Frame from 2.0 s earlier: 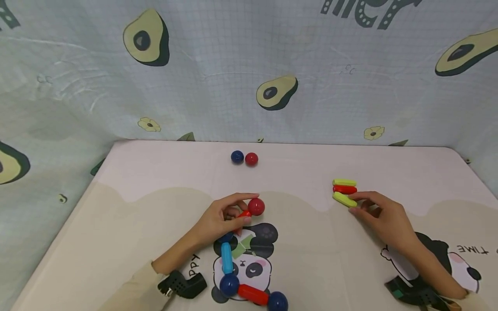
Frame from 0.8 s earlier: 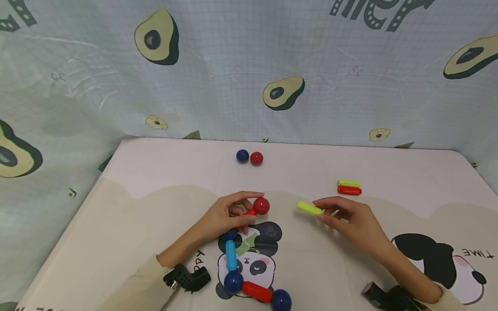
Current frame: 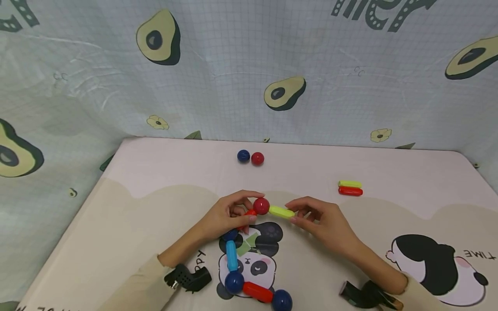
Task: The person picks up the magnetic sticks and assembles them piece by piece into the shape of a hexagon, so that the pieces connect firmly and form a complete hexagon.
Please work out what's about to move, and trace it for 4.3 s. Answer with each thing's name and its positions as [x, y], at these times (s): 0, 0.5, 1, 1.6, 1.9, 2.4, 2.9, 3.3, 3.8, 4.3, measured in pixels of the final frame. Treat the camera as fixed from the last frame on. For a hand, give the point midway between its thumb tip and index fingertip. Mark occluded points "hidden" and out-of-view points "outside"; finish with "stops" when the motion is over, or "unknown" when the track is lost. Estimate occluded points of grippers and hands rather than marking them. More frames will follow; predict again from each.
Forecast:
magnetic stick-and-ball assembly: [232, 256] [222, 260] [218, 264] [218, 265] [218, 265] [218, 265] [218, 265] [218, 265] [218, 265] [216, 271]
yellow magnetic stick: [282, 212] [263, 206] [251, 202] [252, 204] [252, 204] [252, 203] [252, 203] [252, 204] [252, 203] [246, 204]
red magnetic ball: [258, 159] [258, 159] [258, 159] [258, 159] [257, 158] [258, 159] [268, 178] [276, 192] [272, 202] [265, 199]
left hand: [256, 208] [249, 207] [246, 203] [246, 204] [247, 204] [247, 204] [247, 204] [247, 204] [246, 204] [241, 207]
right hand: [286, 215] [267, 206] [257, 198] [256, 160] [255, 157] [253, 160] [263, 180] [271, 195] [266, 205] [260, 201]

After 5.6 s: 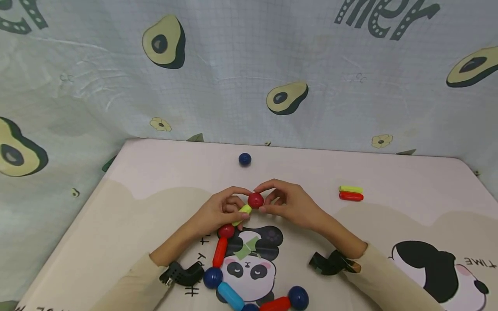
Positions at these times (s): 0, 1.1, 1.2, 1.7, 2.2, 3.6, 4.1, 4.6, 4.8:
magnetic stick-and-ball assembly: [220, 253] [219, 254] [218, 254] [219, 254] [219, 254] [219, 254] [215, 256] [211, 264] [211, 264]
yellow magnetic stick: [244, 213] [243, 214] [243, 214] [244, 214] [243, 214] [244, 214] [237, 214] [225, 225] [225, 225]
red magnetic ball: [255, 200] [256, 204] [256, 203] [256, 204] [256, 203] [256, 204] [248, 203] [238, 205] [238, 205]
red magnetic stick: [351, 196] [351, 196] [351, 196] [350, 197] [351, 198] [277, 209] [268, 207] [255, 207] [258, 207]
right hand: [255, 201] [323, 193] [330, 194] [345, 195] [347, 200] [272, 208] [262, 207] [253, 203] [255, 185]

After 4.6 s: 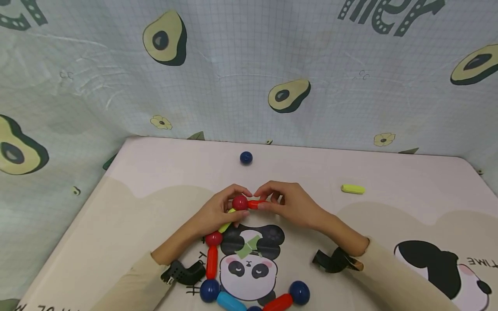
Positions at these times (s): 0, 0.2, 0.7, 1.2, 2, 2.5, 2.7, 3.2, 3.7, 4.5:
yellow magnetic stick: [226, 224] [227, 224] [222, 230] stops
blue magnetic ball: [246, 158] [246, 158] [246, 158] [246, 160] [265, 176] [281, 198] [283, 204] [276, 208] [273, 210] [273, 214]
right hand: [255, 201] [257, 184] [247, 164] [241, 164] [259, 177] [276, 198] [277, 204] [271, 210] [267, 211] [314, 194]

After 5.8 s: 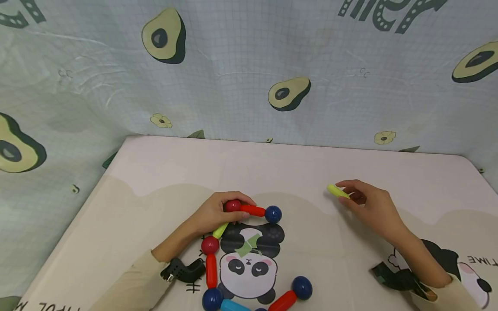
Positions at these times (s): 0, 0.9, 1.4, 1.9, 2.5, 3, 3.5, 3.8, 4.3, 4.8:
magnetic stick-and-ball assembly: [212, 270] [212, 270] [212, 271] [211, 274] [212, 276] [230, 261] [244, 253] [251, 230] stops
yellow magnetic stick: [220, 230] [220, 230] [220, 232] [221, 235] [223, 237] [228, 224] [234, 219] [245, 196] stops
red magnetic ball: [233, 206] [234, 206] [233, 207] [237, 213] [240, 215] [237, 200] [239, 197] [249, 181] stops
red magnetic stick: [253, 210] [253, 210] [252, 214] [256, 223] [257, 227] [257, 205] [257, 196] [267, 182] stops
blue magnetic ball: [273, 214] [273, 214] [272, 223] [275, 235] [274, 240] [275, 209] [275, 196] [284, 182] stops
yellow magnetic stick: [338, 192] [290, 227] [284, 238] [285, 254] [287, 258] [291, 223] [291, 204] [299, 190] stops
left hand: [248, 210] [248, 210] [247, 214] [252, 222] [253, 220] [246, 200] [244, 197] [243, 193] [245, 221] [244, 220]
right hand: [335, 194] [287, 228] [280, 230] [279, 241] [279, 243] [289, 216] [291, 202] [299, 191] [312, 202] [311, 200]

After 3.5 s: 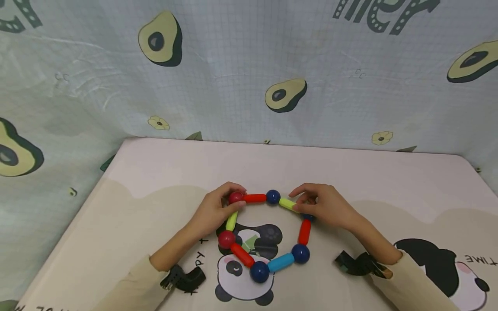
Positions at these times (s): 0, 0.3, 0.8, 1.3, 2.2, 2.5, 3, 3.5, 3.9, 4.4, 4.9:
magnetic stick-and-ball assembly: [242, 255] [249, 231] [249, 231] [248, 231] [248, 234] [243, 228] [240, 226] [238, 221] [237, 223] [239, 227] [240, 228]
yellow magnetic stick: [232, 220] [242, 198] [242, 197] [242, 198] [246, 203] [243, 196] [240, 195] [244, 191] [242, 194] stops
red magnetic ball: [237, 199] [247, 182] [248, 182] [248, 183] [249, 186] [249, 183] [250, 182] [257, 180] [255, 183] stops
red magnetic stick: [255, 198] [264, 183] [265, 183] [265, 182] [266, 182] [266, 181] [267, 181] [274, 183] stops
blue magnetic ball: [273, 197] [282, 183] [282, 183] [282, 182] [283, 180] [283, 178] [284, 179] [292, 185] stops
yellow magnetic stick: [289, 205] [296, 191] [299, 193] [298, 192] [297, 189] [297, 190] [297, 190] [302, 198] stops
left hand: [242, 198] [241, 194] [243, 223] [242, 222] [249, 220] [247, 215] [244, 213] [234, 217] [232, 214] [233, 216] [236, 217]
right hand: [289, 203] [297, 192] [310, 203] [309, 201] [308, 201] [307, 202] [307, 204] [306, 217] stops

